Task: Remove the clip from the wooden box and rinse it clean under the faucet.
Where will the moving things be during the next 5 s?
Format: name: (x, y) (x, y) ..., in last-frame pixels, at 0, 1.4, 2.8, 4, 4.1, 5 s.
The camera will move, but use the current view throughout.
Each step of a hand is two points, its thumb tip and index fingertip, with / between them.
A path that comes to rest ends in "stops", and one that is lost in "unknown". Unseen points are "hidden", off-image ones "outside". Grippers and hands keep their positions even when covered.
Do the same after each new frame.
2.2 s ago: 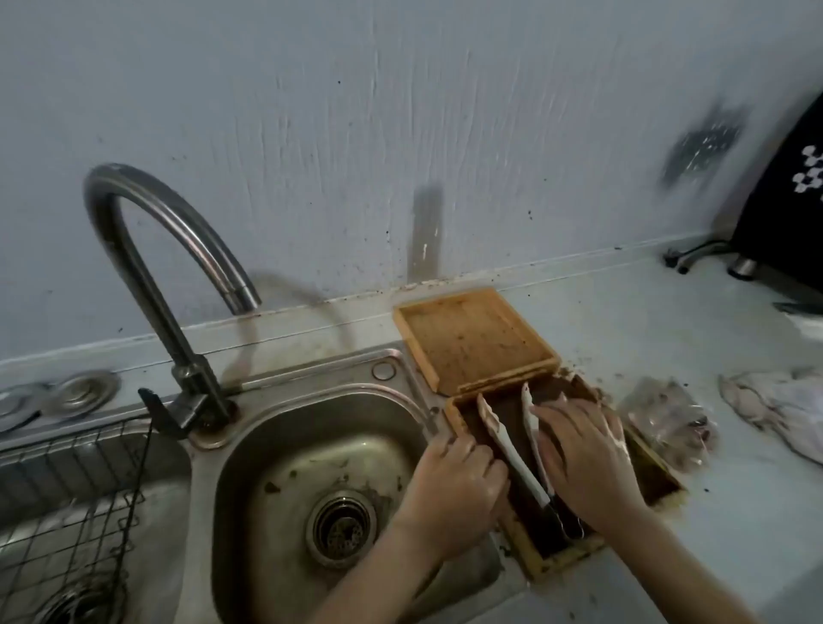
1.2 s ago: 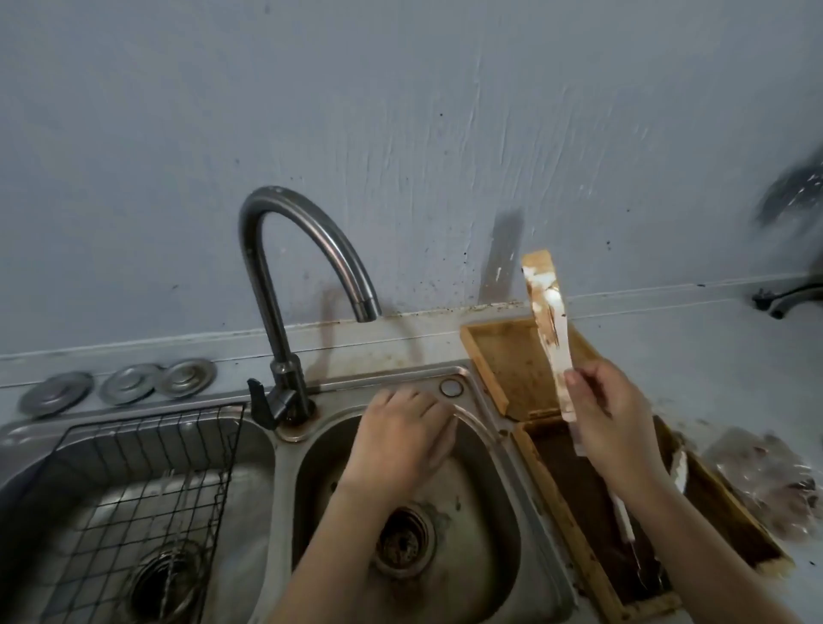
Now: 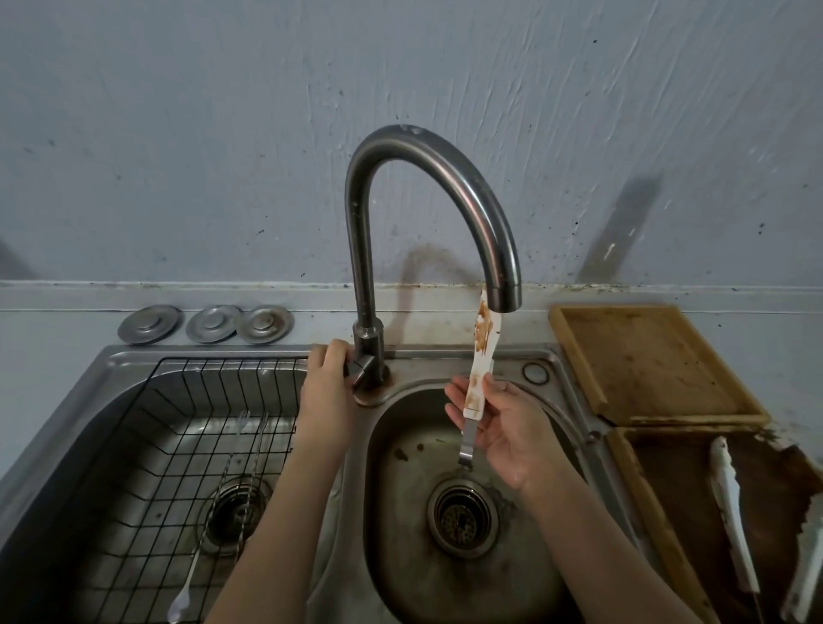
white plastic tongs with metal hinge: (480, 373) (485, 376) (474, 384) (464, 400) (466, 407) (487, 425)
left hand: (353, 380)/(358, 365) (361, 389)/(337, 358) (467, 450)/(474, 452) (484, 414)/(497, 421) (472, 411)/(494, 424) (476, 411)/(488, 433)
right hand: (477, 375)/(463, 371) (481, 383)/(467, 377) (453, 422)/(444, 404) (488, 401)/(488, 443) (489, 405)/(501, 453) (506, 414)/(517, 458)

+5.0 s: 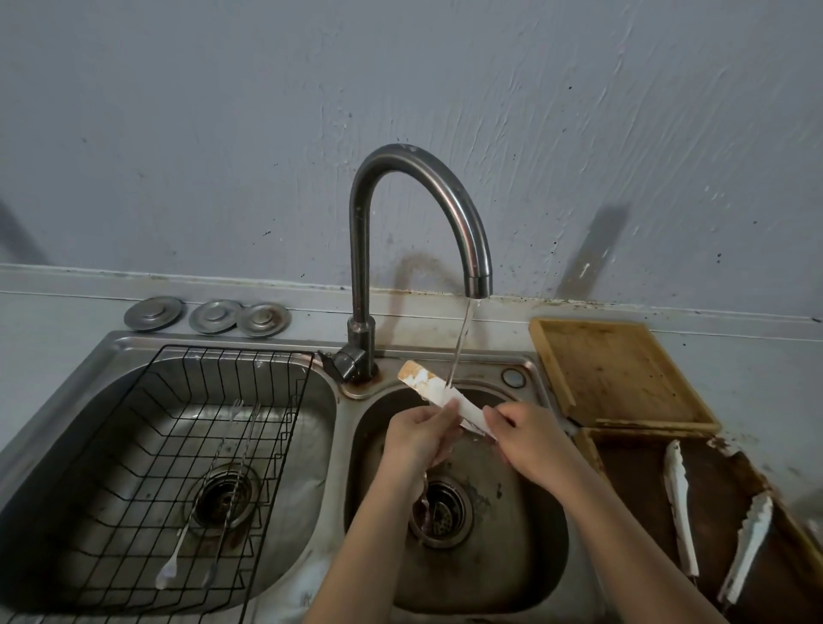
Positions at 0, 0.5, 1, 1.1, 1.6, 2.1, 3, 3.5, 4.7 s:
white plastic tongs with metal hinge: (463, 410) (480, 421) (495, 427) (494, 427) (488, 410) (495, 398) (509, 412) (503, 405) (511, 427)
left hand: (455, 399)/(464, 420) (430, 394)/(444, 422) (413, 394)/(439, 419) (414, 394)/(439, 420) (439, 391)/(426, 388) (455, 395)/(420, 378) (422, 404)/(424, 385) (419, 366)/(426, 342) (433, 424)/(450, 423)
right hand: (481, 403)/(488, 442) (499, 410)/(513, 446) (516, 419)/(540, 452) (515, 419)/(535, 452) (496, 404)/(508, 426) (487, 415)/(491, 412) (513, 431)/(531, 432) (484, 417)/(514, 436) (520, 446)/(531, 428)

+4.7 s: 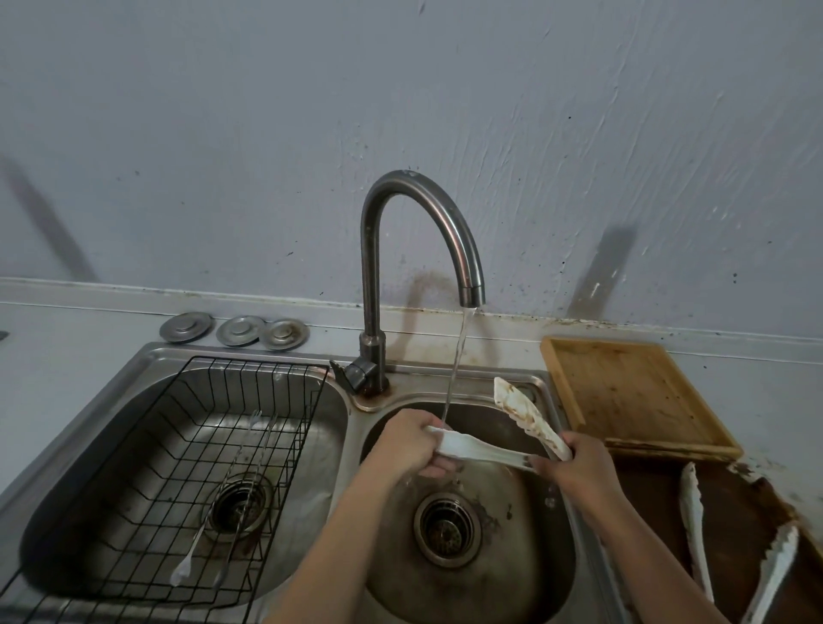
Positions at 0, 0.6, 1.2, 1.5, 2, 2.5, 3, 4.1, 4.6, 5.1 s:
white plastic tongs with metal hinge: (514, 440) (497, 435) (497, 425) (513, 405) (435, 400) (427, 400) (439, 390) (487, 462) (490, 432) (517, 419)
left hand: (437, 435)/(454, 434) (452, 436)/(449, 428) (424, 391)/(428, 365) (447, 385)/(423, 369) (453, 424)/(443, 402) (426, 413)/(448, 411) (447, 400)/(455, 401) (417, 422)/(434, 445) (421, 392)/(427, 403) (425, 403)/(441, 404)
right hand: (525, 460)/(536, 443) (492, 455)/(504, 440) (524, 452)/(506, 460) (534, 401)/(514, 408) (449, 416)/(441, 431) (436, 408)/(439, 437) (449, 406)/(439, 426) (507, 454)/(526, 488) (521, 433)/(516, 417) (535, 422)/(546, 434)

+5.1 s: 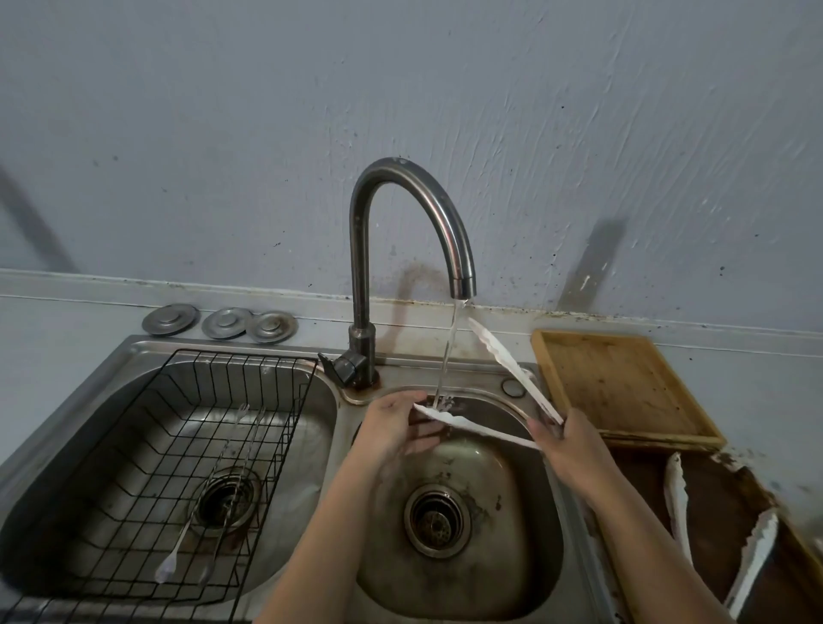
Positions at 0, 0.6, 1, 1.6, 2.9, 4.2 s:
white plastic tongs with metal hinge: (508, 412) (492, 427) (476, 438) (459, 441) (457, 412) (428, 401)
left hand: (415, 396)/(432, 397) (408, 381)/(426, 365) (398, 378)/(416, 366) (460, 435)/(463, 430) (405, 386)/(416, 381) (417, 437)/(433, 441)
right hand: (525, 415)/(536, 427) (491, 433)/(485, 442) (464, 456)/(459, 457) (479, 429)/(468, 481) (474, 394)/(482, 412) (417, 366)/(427, 358)

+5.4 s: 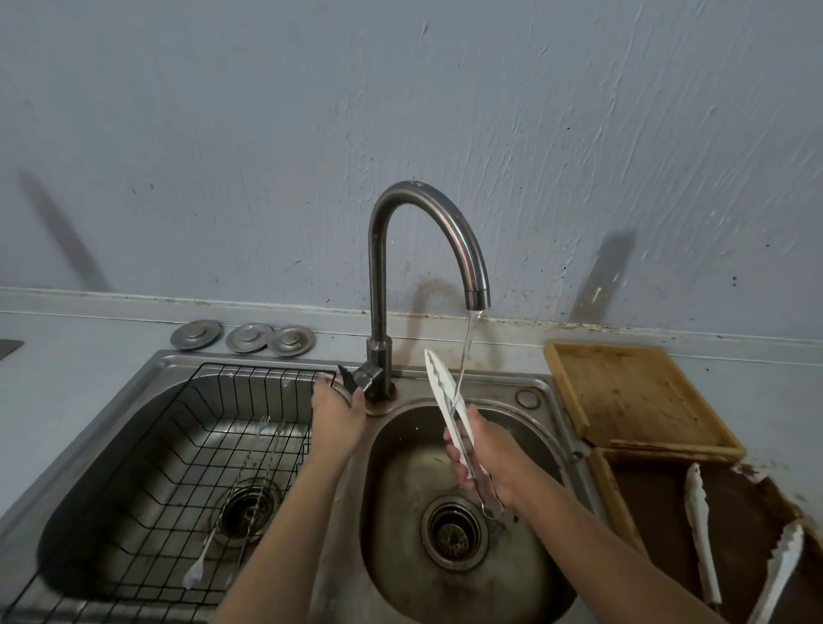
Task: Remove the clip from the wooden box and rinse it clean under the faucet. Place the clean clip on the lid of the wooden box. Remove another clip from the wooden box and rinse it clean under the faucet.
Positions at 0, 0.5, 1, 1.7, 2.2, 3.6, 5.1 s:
white plastic tongs with metal hinge: (458, 425) (476, 381) (450, 427) (486, 491) (635, 393) (629, 402) (629, 402)
white plastic tongs with metal hinge: (741, 566) (741, 566) (741, 566) (741, 566) (741, 566) (743, 544) (504, 362)
metal faucet lever handle: (350, 380) (358, 367) (359, 362) (360, 363) (354, 373) (354, 373) (370, 360)
left hand: (357, 388)/(329, 383) (361, 381)/(350, 368) (368, 386)/(351, 365) (367, 389)/(352, 365) (531, 430)/(538, 416) (628, 557)/(642, 500) (367, 366)/(374, 347)
right hand: (466, 402)/(443, 441) (491, 370)/(477, 410) (466, 437)/(480, 441) (496, 482)/(500, 477) (623, 400)/(640, 399) (697, 539)/(711, 547) (496, 379)/(489, 373)

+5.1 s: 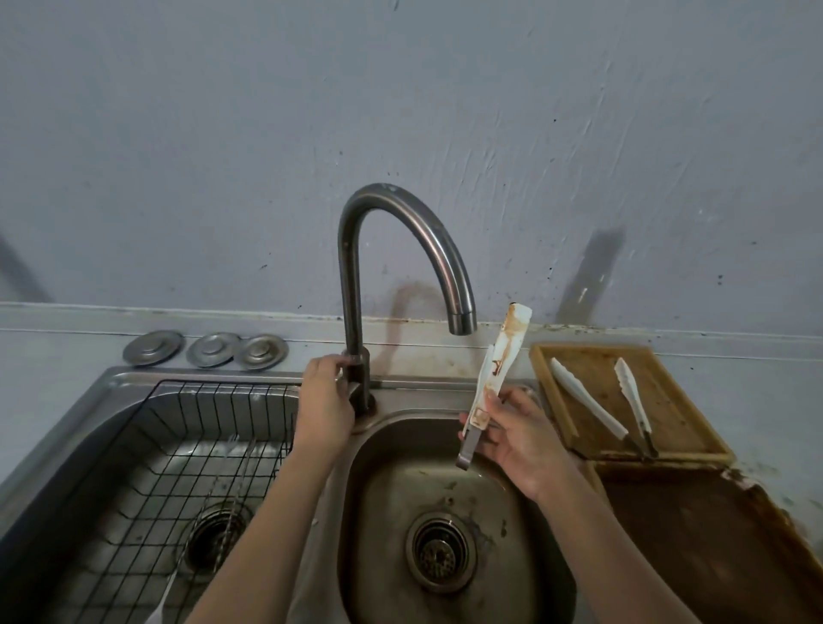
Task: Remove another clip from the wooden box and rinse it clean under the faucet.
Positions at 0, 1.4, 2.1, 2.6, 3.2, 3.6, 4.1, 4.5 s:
white plastic tongs with metal hinge: (491, 383) (489, 394) (438, 408) (432, 415) (469, 389) (430, 440) (438, 449) (447, 458)
metal faucet lever handle: (345, 376) (336, 394) (327, 399) stops
left hand: (341, 383)/(348, 362) (312, 413)/(329, 404) (439, 459)/(444, 445) (426, 469)/(439, 462) (411, 430)/(423, 421) (416, 431)/(432, 436) (438, 443)/(442, 449) (434, 446)/(428, 450)
right hand: (482, 397)/(474, 390) (481, 406)/(473, 400) (436, 421)/(425, 423) (415, 435)/(416, 439) (467, 400)/(458, 421) (448, 436)/(457, 471) (456, 438)/(469, 471) (463, 441)/(492, 477)

